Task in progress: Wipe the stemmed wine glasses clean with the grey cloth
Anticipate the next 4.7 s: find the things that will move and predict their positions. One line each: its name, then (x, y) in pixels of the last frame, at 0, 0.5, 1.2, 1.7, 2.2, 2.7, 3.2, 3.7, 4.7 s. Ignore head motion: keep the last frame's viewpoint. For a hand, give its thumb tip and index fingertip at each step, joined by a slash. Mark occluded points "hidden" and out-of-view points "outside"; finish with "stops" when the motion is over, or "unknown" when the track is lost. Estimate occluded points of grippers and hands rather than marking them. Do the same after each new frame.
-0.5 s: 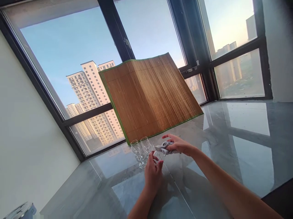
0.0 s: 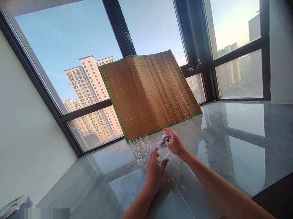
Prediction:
grey cloth: (165, 140) (165, 148) (163, 152) (162, 145) (162, 152) (161, 143) (160, 144) (160, 153) (167, 149)
clear stemmed wine glass: (161, 155) (161, 155) (158, 154) (157, 154) (154, 154) (156, 156) (153, 154) (154, 153) (163, 139)
left hand: (166, 158)/(158, 149) (165, 159)/(158, 148) (164, 158)/(154, 147) (163, 156)/(155, 148) (158, 153)/(149, 146) (163, 157)/(155, 148) (157, 156)/(149, 148) (156, 155)/(150, 147) (151, 154)/(146, 149)
right hand: (166, 142)/(162, 132) (165, 146)/(160, 140) (167, 150)/(158, 145) (162, 145)/(159, 136) (162, 153)/(156, 147) (160, 145)/(158, 138) (161, 146)/(160, 140) (162, 158)/(153, 148) (165, 149)/(161, 141)

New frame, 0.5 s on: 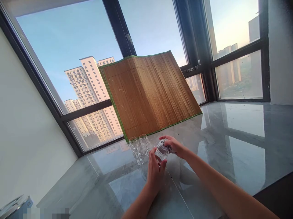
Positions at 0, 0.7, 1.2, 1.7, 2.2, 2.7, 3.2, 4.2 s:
grey cloth: (164, 148) (162, 152) (161, 144) (161, 151) (160, 143) (159, 144) (159, 153) (166, 149)
clear stemmed wine glass: (160, 155) (157, 154) (157, 153) (153, 154) (155, 156) (152, 154) (153, 152) (163, 139)
left hand: (164, 158)/(157, 148) (163, 158)/(154, 147) (162, 155)/(154, 148) (157, 153)/(149, 146) (162, 157)/(154, 148) (156, 156)/(148, 148) (156, 155)/(150, 147) (150, 154)/(145, 148)
right hand: (165, 146)/(160, 140) (166, 150)/(158, 145) (162, 145)/(159, 136) (161, 153)/(155, 147) (160, 145)/(158, 138) (161, 146)/(159, 140) (161, 158)/(152, 148) (164, 149)/(161, 141)

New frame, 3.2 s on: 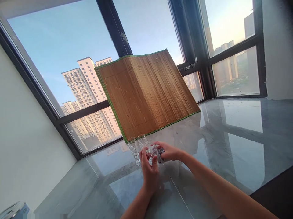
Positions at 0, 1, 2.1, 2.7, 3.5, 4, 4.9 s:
grey cloth: (157, 153) (166, 148) (174, 128) (156, 148) (159, 146) (154, 154) (156, 156)
clear stemmed wine glass: (152, 153) (160, 139) (167, 132) stops
clear stemmed wine glass: (145, 149) (145, 149) (149, 152) (151, 153) (152, 152) (150, 153) (151, 155)
left hand: (154, 155)/(148, 147) (148, 154)/(144, 149) (151, 154)/(149, 151) (150, 160)/(150, 153) (149, 159)/(148, 152) (148, 161)/(149, 156) (149, 162)/(151, 156)
right hand: (160, 158)/(150, 148) (163, 148)/(159, 140) (175, 130)/(180, 123) (159, 149)/(153, 142) (159, 146)/(155, 132) (160, 157)/(149, 146) (160, 160)/(151, 148)

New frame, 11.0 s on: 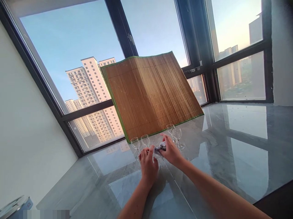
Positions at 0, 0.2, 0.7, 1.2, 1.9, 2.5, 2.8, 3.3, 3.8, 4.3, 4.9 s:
grey cloth: (160, 148) (160, 148) (157, 154) (158, 158) (161, 158) (161, 157) (159, 156) (158, 155) (159, 154) (159, 152) (157, 160)
clear stemmed wine glass: (155, 151) (155, 152) (153, 154) (155, 158) (158, 159) (158, 158) (156, 157) (155, 156) (156, 156) (154, 155) (145, 155)
left hand: (152, 158)/(154, 146) (153, 159)/(153, 146) (149, 160)/(151, 148) (154, 164)/(156, 152) (157, 166)/(160, 154) (156, 166)/(159, 153) (154, 165)/(156, 151) (154, 164)/(155, 151) (154, 163)/(155, 150) (154, 163)/(155, 150) (142, 154)/(140, 148)
right hand: (161, 149)/(160, 135) (161, 149)/(159, 137) (163, 164)/(153, 144) (162, 168)/(150, 148) (167, 166)/(154, 152) (168, 164)/(154, 150) (165, 162)/(153, 149) (164, 160)/(154, 148) (164, 159)/(155, 148) (165, 153)/(157, 143) (159, 163)/(153, 155)

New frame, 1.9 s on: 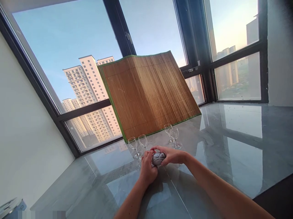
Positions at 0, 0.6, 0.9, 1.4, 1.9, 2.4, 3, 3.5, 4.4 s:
grey cloth: (158, 158) (158, 157) (156, 156) (155, 155) (156, 154) (155, 152) (154, 160) (154, 158) (156, 153)
clear stemmed wine glass: (154, 159) (154, 159) (153, 158) (152, 156) (152, 157) (150, 155) (141, 156) (141, 152) (155, 145)
left hand: (154, 166)/(157, 154) (153, 166)/(156, 153) (151, 165)/(153, 152) (151, 164)/(152, 151) (151, 164)/(152, 150) (151, 163)/(151, 150) (139, 154)/(137, 148) (147, 153)/(139, 146) (144, 156)/(143, 151)
right hand: (164, 166)/(151, 152) (165, 164)/(151, 150) (161, 163)/(150, 150) (160, 161)/(150, 149) (161, 159)/(152, 148) (162, 154)/(154, 143) (155, 163)/(150, 155) (151, 159)/(151, 156) (154, 153)/(154, 147)

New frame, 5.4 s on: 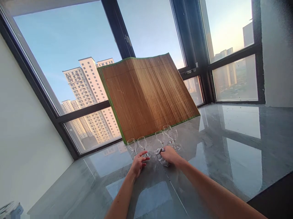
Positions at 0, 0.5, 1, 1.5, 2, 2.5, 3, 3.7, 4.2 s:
grey cloth: (161, 157) (162, 155) (156, 152) (154, 154) (160, 142) (158, 143) (156, 147) (157, 151) (155, 153)
clear stemmed wine glass: (143, 147) (147, 147) (148, 152) (149, 149) (151, 149) (152, 150) (150, 152) stops
clear stemmed wine glass: (160, 141) (160, 137) (160, 134) stops
left hand: (147, 158)/(148, 152) (151, 161)/(152, 154) (152, 156)/(150, 153) (145, 158)/(148, 152) (147, 157)/(147, 150) (146, 159)/(148, 150) (144, 160)/(147, 151) (142, 159)/(146, 151) (141, 160)/(146, 153)
right hand: (161, 154)/(162, 155) (163, 151)/(163, 150) (160, 152)/(158, 144) (151, 153)/(153, 143) (160, 144)/(162, 135) (162, 146)/(158, 136) (156, 146)/(154, 140) (161, 153)/(151, 144) (161, 155)/(151, 146)

